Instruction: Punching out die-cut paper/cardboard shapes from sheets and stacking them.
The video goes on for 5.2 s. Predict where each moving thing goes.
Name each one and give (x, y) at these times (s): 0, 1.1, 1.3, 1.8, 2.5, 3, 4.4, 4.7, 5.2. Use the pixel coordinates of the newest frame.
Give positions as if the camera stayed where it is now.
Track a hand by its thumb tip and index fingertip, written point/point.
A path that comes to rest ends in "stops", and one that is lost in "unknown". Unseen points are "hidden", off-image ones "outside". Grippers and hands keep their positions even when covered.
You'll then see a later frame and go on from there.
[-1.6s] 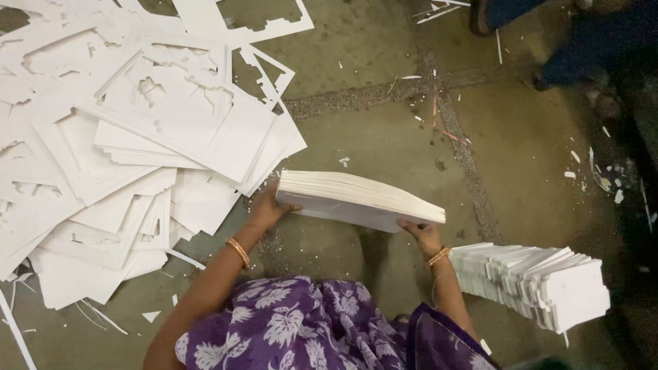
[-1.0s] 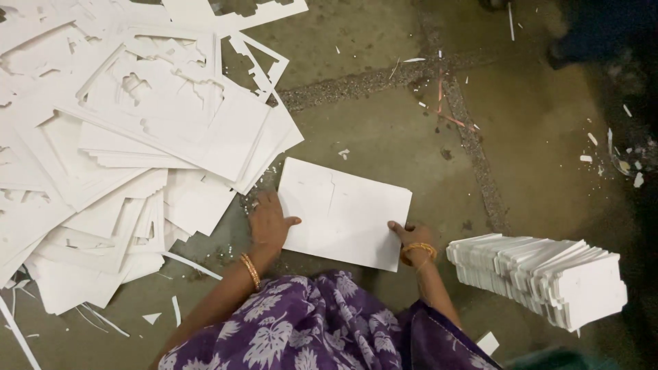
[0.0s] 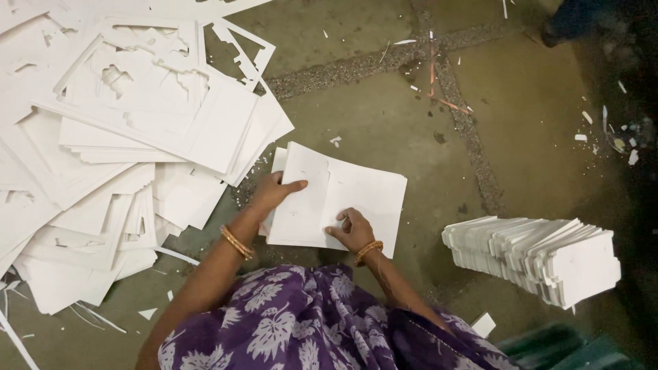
bundle of white box cutouts: hidden (315, 225) (312, 210) (313, 212) (304, 212) (305, 215) (326, 222) (343, 196) (341, 183)
left hand: (304, 185)/(295, 182) (309, 219)/(322, 205) (305, 204)/(314, 198) (306, 189)/(303, 184) (285, 166)/(290, 177) (287, 167)/(292, 176) (280, 158)/(273, 168) (333, 197)/(326, 180) (329, 197)/(321, 177)
right hand: (327, 232)/(341, 223) (340, 206)/(349, 185) (350, 198)/(348, 184) (327, 200)/(324, 195) (299, 210)/(312, 201) (305, 211)/(319, 194) (328, 217)/(330, 210) (350, 202)/(349, 194) (347, 194)/(357, 173)

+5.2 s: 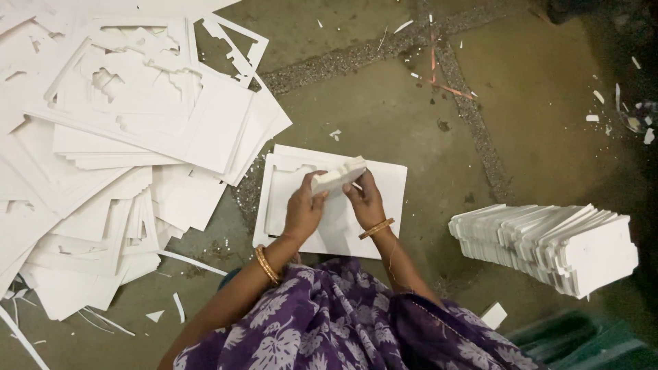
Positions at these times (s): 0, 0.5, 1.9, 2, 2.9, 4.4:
bundle of white box cutouts: (338, 176) (330, 207) hidden hidden hidden hidden
single white box cutout: hidden hidden (349, 238) (350, 242) (369, 241) (321, 182)
left hand: (326, 191)/(317, 170) (321, 200)/(305, 164) (349, 204)/(351, 198) (354, 209)/(355, 202) (365, 225)/(362, 223) (370, 259)/(369, 262)
right hand: (345, 186)/(354, 164) (348, 199)/(349, 194) (364, 199)/(367, 201) (366, 202)/(370, 207) (379, 210)/(376, 219) (380, 231)/(398, 238)

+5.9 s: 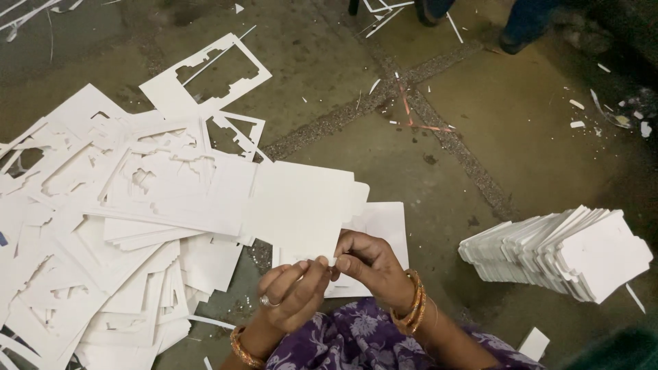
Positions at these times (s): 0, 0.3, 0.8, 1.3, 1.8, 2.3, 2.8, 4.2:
single white box cutout: (303, 211) (318, 207) (319, 202) (352, 243) (355, 245) (357, 247) (359, 247) hidden
left hand: (331, 273)/(327, 272) (331, 272)/(326, 267) (325, 262)/(326, 266) (312, 240)/(304, 212) (302, 229)/(312, 235) (307, 244)/(317, 256) (313, 251)/(318, 258) (325, 262)/(306, 246)
right hand: (341, 260)/(334, 265) (340, 260)/(334, 262) (339, 254)/(335, 260) (368, 211)/(381, 186) (371, 217)/(369, 212) (375, 222)/(378, 216) (377, 227)/(381, 221) (356, 248)/(357, 248)

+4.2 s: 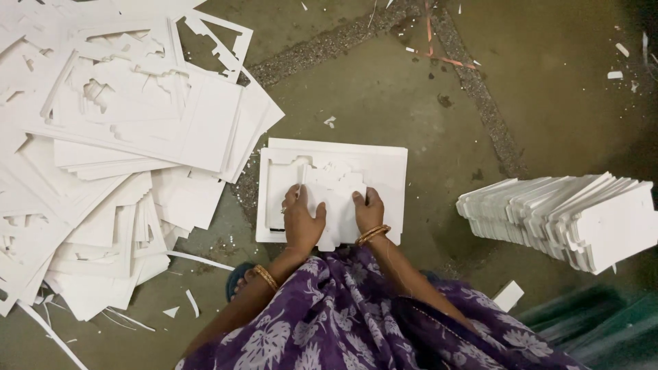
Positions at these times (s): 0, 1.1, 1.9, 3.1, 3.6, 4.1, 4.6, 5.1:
bundle of white box cutouts: (333, 203) (392, 185) (409, 205) (413, 228) (408, 230) (404, 231) (375, 214) (364, 213)
left hand: (322, 206)/(303, 187) (321, 185)/(325, 192) (355, 216)/(354, 230) (391, 250)/(386, 218) (386, 251)/(383, 236) (378, 244)/(326, 198) (335, 202)/(336, 212) (325, 196)/(308, 222)
right hand: (355, 192)/(356, 191) (428, 167)/(428, 156) (450, 182)/(449, 163) (442, 185)/(436, 165) (438, 189)/(435, 174) (432, 190)/(431, 172) (412, 187)/(412, 176) (400, 188)/(400, 179)

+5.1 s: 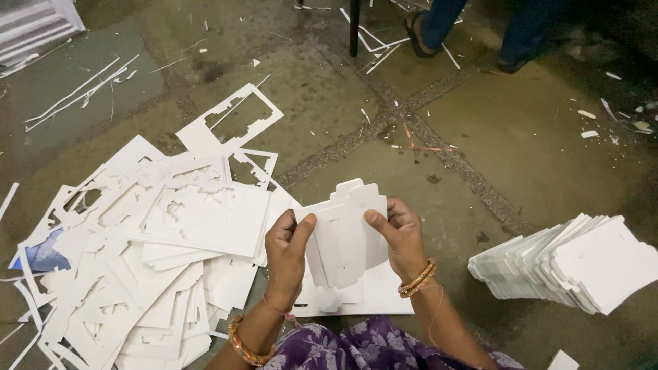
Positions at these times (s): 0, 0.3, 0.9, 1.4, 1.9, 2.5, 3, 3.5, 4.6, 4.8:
bundle of white box cutouts: (343, 233) (351, 216) (361, 201) (357, 203) (352, 207) (353, 207) (345, 262) (344, 270) (335, 251) (347, 238)
left hand: (311, 218)/(302, 238) (322, 226)/(330, 211) (323, 235)/(330, 232) (323, 236)/(328, 231) (312, 234)/(320, 230) (313, 237)/(320, 232) (322, 248)/(313, 241) (342, 269)/(337, 267) (338, 260)/(334, 254) (336, 256)/(319, 259)
right hand: (369, 215)/(371, 211) (367, 216)/(369, 206) (396, 227)/(407, 233) (395, 229)/(403, 234) (394, 234)/(394, 241) (392, 233)/(394, 243) (361, 246)/(364, 241) (358, 266)/(368, 252) (350, 254)/(353, 239) (360, 231)/(363, 216)

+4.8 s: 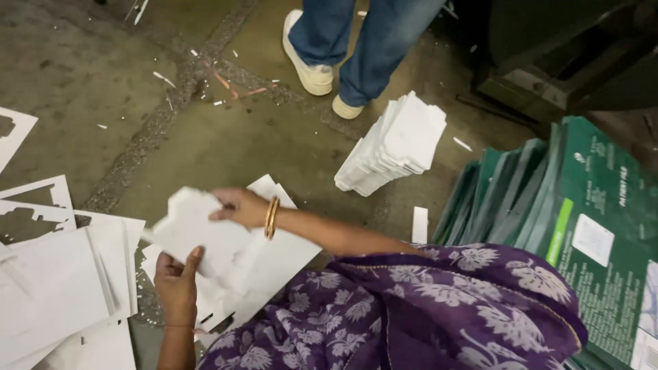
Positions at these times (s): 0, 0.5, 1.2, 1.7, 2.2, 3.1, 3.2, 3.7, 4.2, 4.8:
bundle of white box cutouts: (200, 231) (399, 69) (411, 139) stops
batch of partly punched white sheets: hidden (233, 241) (233, 241) (240, 248) (237, 253) (247, 256) (250, 255) (222, 246) (228, 252) (220, 253)
left hand: (200, 255)/(183, 270) (243, 273)/(209, 253) (245, 295)/(229, 268) (253, 281)/(217, 264) (215, 263)/(200, 264) (221, 268)/(213, 266) (232, 272)/(228, 271) (214, 265)/(204, 261) (216, 252)/(200, 259) (237, 252)/(222, 250)
right hand: (210, 218)/(205, 201) (424, 56)/(419, 56) (441, 80)/(457, 55) (305, 205)/(319, 189) (298, 208)/(294, 210) (298, 219)/(289, 220) (294, 219)/(284, 219) (279, 203)/(284, 191) (281, 231)/(295, 217) (295, 205)/(292, 195)

